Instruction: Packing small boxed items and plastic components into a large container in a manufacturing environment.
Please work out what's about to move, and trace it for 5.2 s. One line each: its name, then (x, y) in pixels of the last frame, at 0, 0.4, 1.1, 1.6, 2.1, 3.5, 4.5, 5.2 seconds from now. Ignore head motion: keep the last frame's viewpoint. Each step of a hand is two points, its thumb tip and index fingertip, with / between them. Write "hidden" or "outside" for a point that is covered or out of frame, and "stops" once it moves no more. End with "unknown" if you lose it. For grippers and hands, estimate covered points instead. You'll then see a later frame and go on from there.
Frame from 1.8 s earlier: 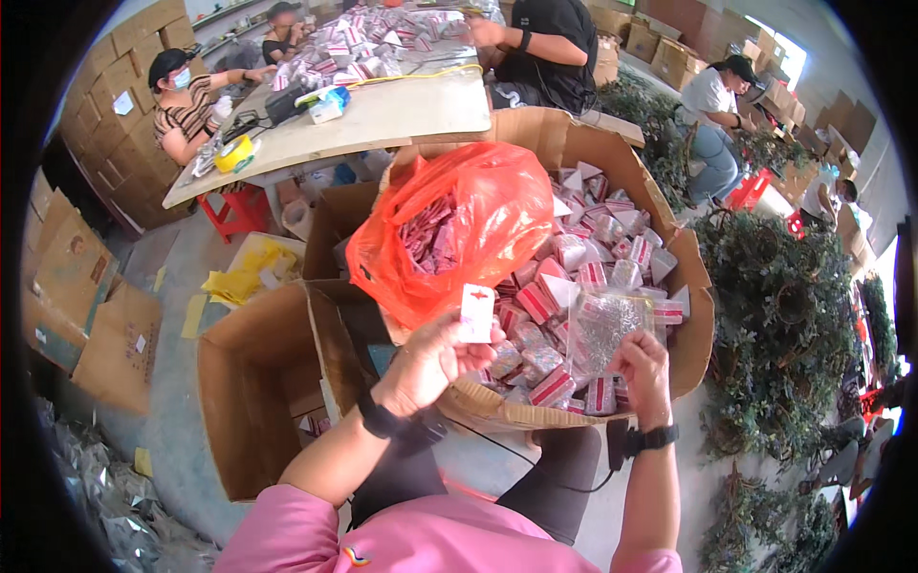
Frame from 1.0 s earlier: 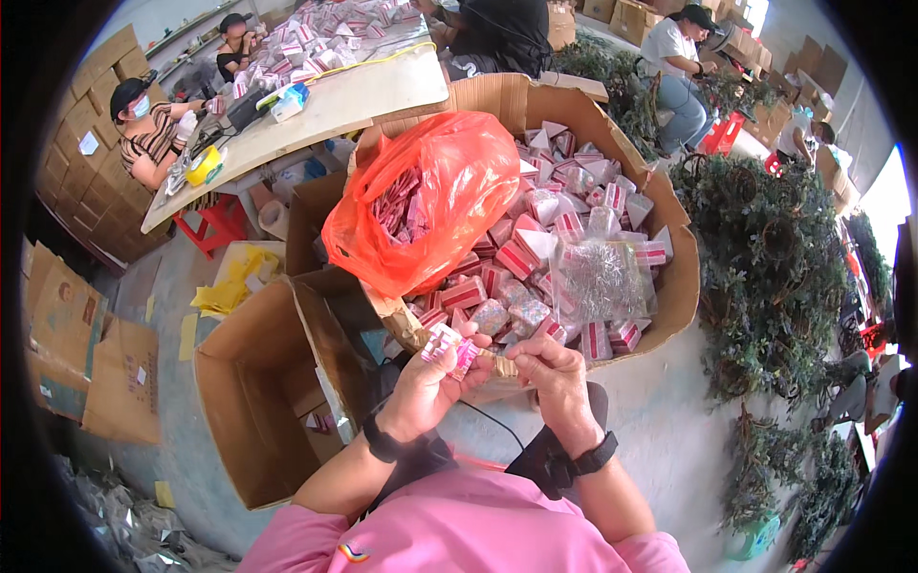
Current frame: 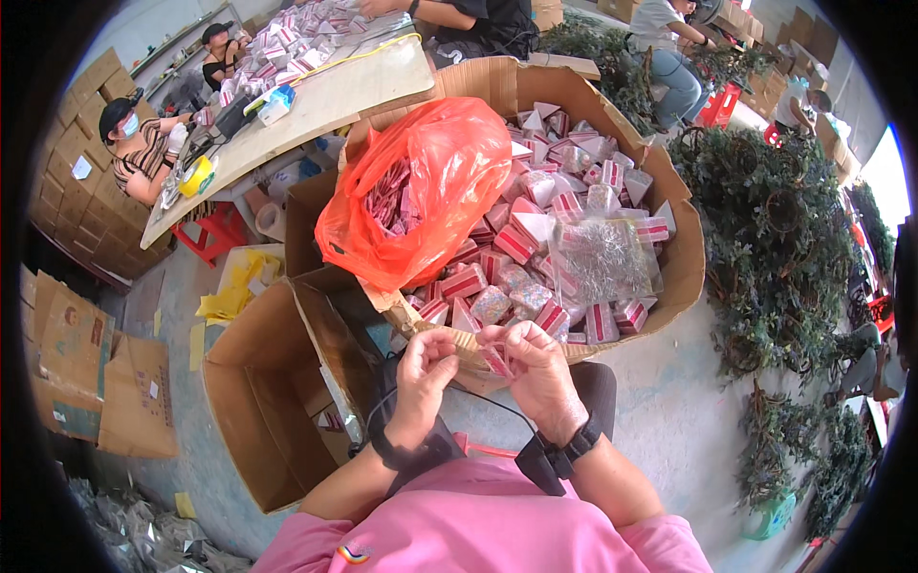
pink and white hang tag: (496, 361) (493, 382) (475, 419) (481, 424) hidden hidden hidden hidden
left hand: (454, 354)/(449, 335) (485, 352)/(483, 347) (474, 396)/(481, 366) (477, 399)/(471, 399) (451, 361)/(448, 374) (428, 385)/(426, 393) stops
right hand: (517, 331)/(516, 336) (504, 341)/(500, 346) (472, 387)/(471, 395) (474, 411)/(467, 398) (529, 361)/(530, 362) (577, 348)/(574, 351) (623, 246)/(628, 236) (633, 236)/(641, 238)

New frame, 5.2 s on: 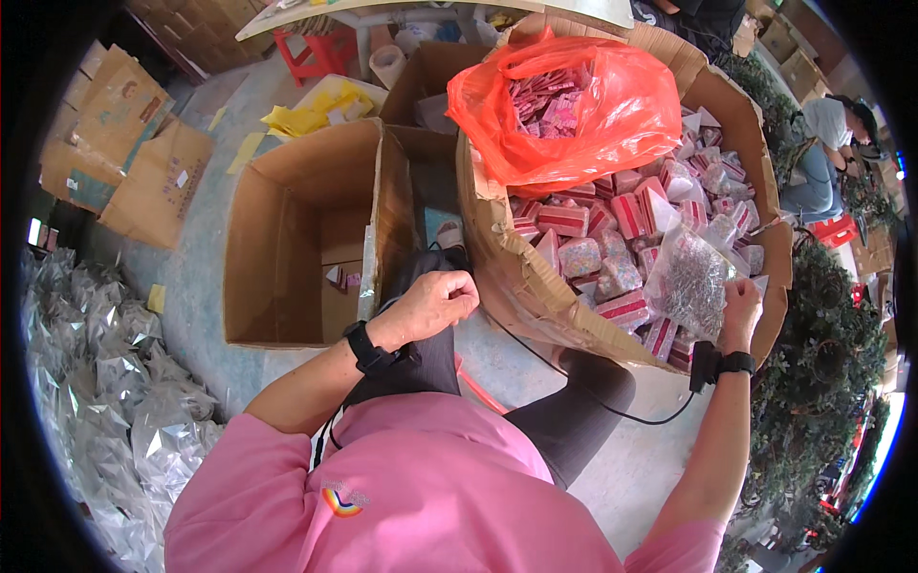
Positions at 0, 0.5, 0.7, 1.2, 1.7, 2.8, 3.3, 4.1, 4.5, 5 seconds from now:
pink and white hang tag: hidden (466, 306) (466, 306) (466, 306) (466, 306) hidden (469, 324) hidden hidden (510, 351)
nearly empty open cardboard box: (308, 238) (308, 238) (290, 243) (312, 227) (317, 225) (324, 265) (315, 236) (307, 232) stops
left hand: (476, 302)/(469, 307) (433, 277)/(431, 283) (367, 261)/(367, 261) (356, 301)/(355, 295) (357, 339)/(339, 311) (334, 412)/(336, 404) (358, 373)/(351, 368) (335, 367)/(326, 356) (373, 314)/(369, 327) (485, 344)/(490, 318)
right hand: (728, 282)/(732, 289) (739, 283)/(733, 284) (710, 256)/(702, 253) (738, 256)/(737, 237) (455, 327)/(451, 322) (487, 338)/(489, 344) (476, 322)/(480, 324) (435, 352)/(439, 356) (467, 345)/(470, 346) (528, 351)/(536, 345)

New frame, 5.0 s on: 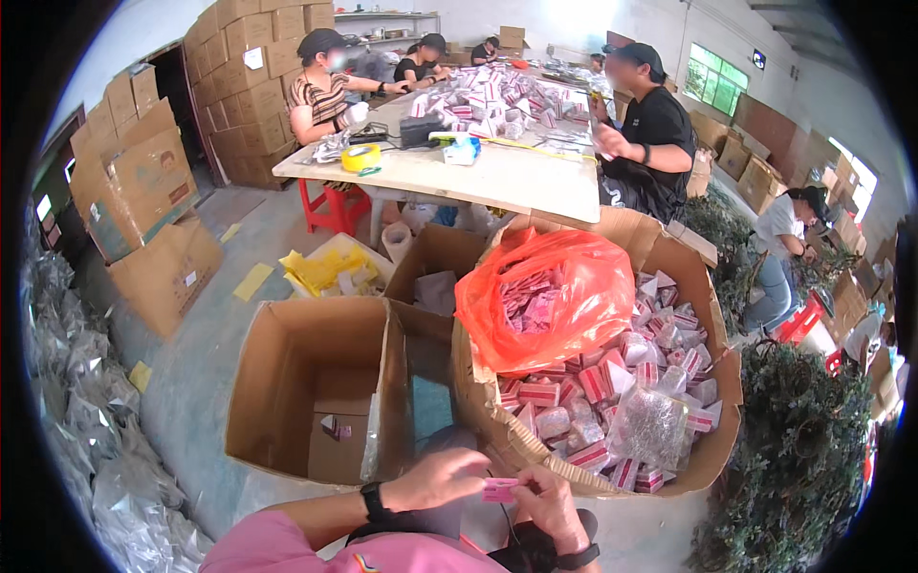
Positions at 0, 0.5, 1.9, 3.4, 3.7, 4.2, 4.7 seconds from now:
pink and white hang tag: (499, 490) (502, 431) (516, 478) hidden (540, 492) (557, 480) hidden
left hand: (480, 483)/(484, 465) (489, 421)/(489, 428) (530, 465)/(532, 461) (502, 482)/(502, 480) (509, 481)/(503, 483) (521, 469)/(517, 473) (534, 491)/(525, 483)
right hand: (513, 489)/(520, 484) (562, 481)/(560, 476) (546, 464)/(543, 469) (503, 490)/(503, 482) (510, 493)/(517, 482) (520, 490)/(528, 474) (530, 493)/(524, 492)

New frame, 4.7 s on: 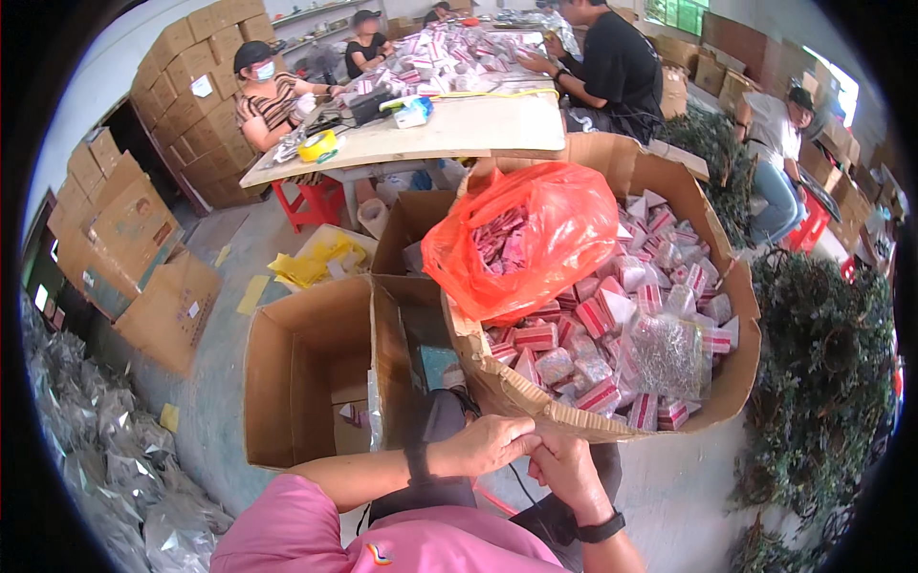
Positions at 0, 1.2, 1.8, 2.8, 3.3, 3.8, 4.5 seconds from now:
pink and white hang tag: hidden hidden (563, 474) (559, 475) (586, 463) (563, 455) (561, 460)
wrapped toy cake slice: hidden hidden hidden hidden (548, 332) (552, 381) (553, 386)
left hand: (535, 445)/(525, 437) (532, 436)/(521, 450) (568, 372)/(562, 342) (557, 372)/(556, 356) (535, 345)/(550, 325) (553, 414)/(546, 358) (552, 417)/(541, 357)
right hand: (533, 448)/(526, 448) (529, 449)/(536, 452) (575, 451)/(569, 447) (569, 453)/(564, 449) (602, 440)/(597, 436) (576, 430)/(574, 420) (571, 433)/(574, 423)

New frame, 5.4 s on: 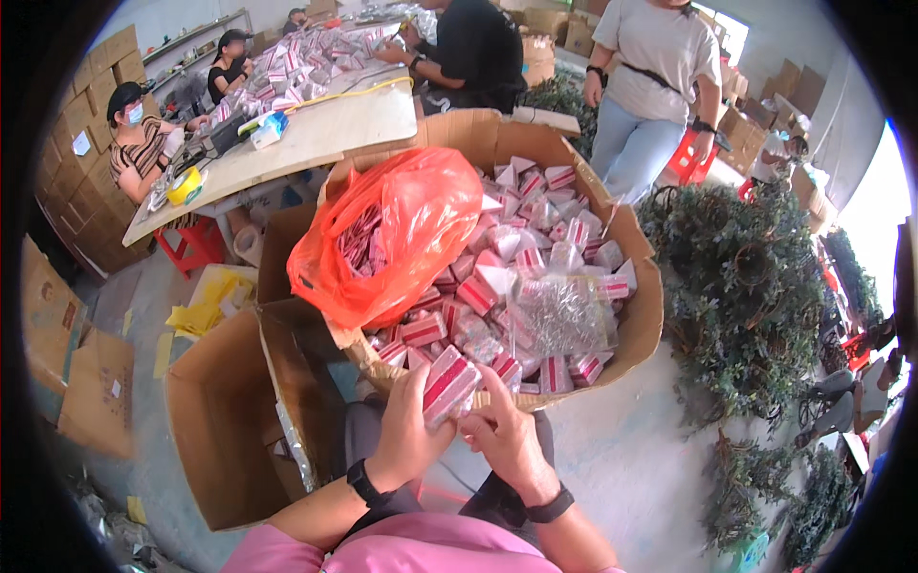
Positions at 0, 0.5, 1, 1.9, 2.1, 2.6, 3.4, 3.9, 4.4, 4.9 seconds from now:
orange plastic bag of pink tags: (384, 233) (384, 233) (384, 233) (388, 229) (383, 231) (384, 242) (376, 196) (405, 130) (368, 79) (311, 86)
wrapped toy cake slice: (450, 385) (419, 382) (213, 398) hidden hidden hidden hidden hidden hidden hidden
left hand: (446, 415)/(424, 361) (429, 414)/(396, 361) (223, 402)/(201, 387) (311, 207)/(327, 210) (330, 264)/(353, 269) (316, 296)/(338, 294) (270, 170)/(293, 186) (216, 72)/(247, 82) outside (218, 38)/(229, 46)
right hand: (472, 418)/(484, 373) (441, 413)/(446, 369) (437, 415)/(430, 406) (475, 426)/(466, 423) (497, 403)/(487, 400) (426, 210)/(428, 194) (438, 81)/(432, 89) outside outside (405, 4)/(398, 8)

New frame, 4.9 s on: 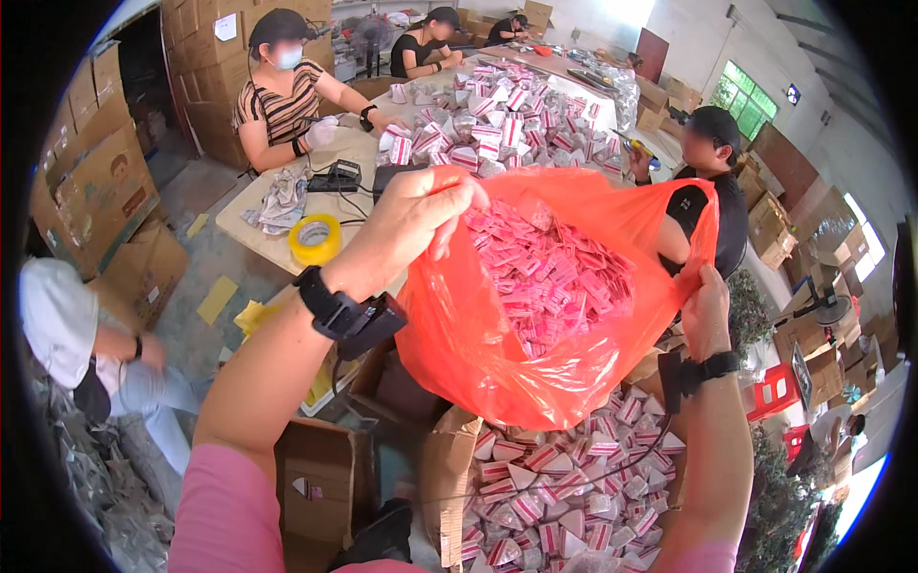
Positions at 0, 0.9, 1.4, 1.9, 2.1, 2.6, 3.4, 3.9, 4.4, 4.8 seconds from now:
orange plastic bag of pink tags: (545, 286) (551, 292) (543, 277) (526, 281) stops
wrapped toy cake slice: hidden hidden hidden hidden hidden (572, 245) (533, 319) (551, 386) (567, 456) (568, 477)
left hand: (472, 183)/(482, 205) (472, 321)/(442, 308) (444, 323)/(424, 306) (427, 445)/(420, 425) (411, 462)/(404, 444) (431, 458)/(426, 438) (430, 462)/(427, 452) (437, 472)/(435, 455) (473, 431)/(473, 405) (564, 451)/(556, 426)
right hand: (704, 262)/(694, 259) (695, 274)/(680, 265) (619, 270)/(613, 254) (594, 223)/(596, 211) (550, 224)/(556, 208) (571, 262)/(607, 223) (520, 330)/(552, 315) (526, 409)/(568, 374) (545, 475)/(587, 443) (556, 501)/(593, 473)

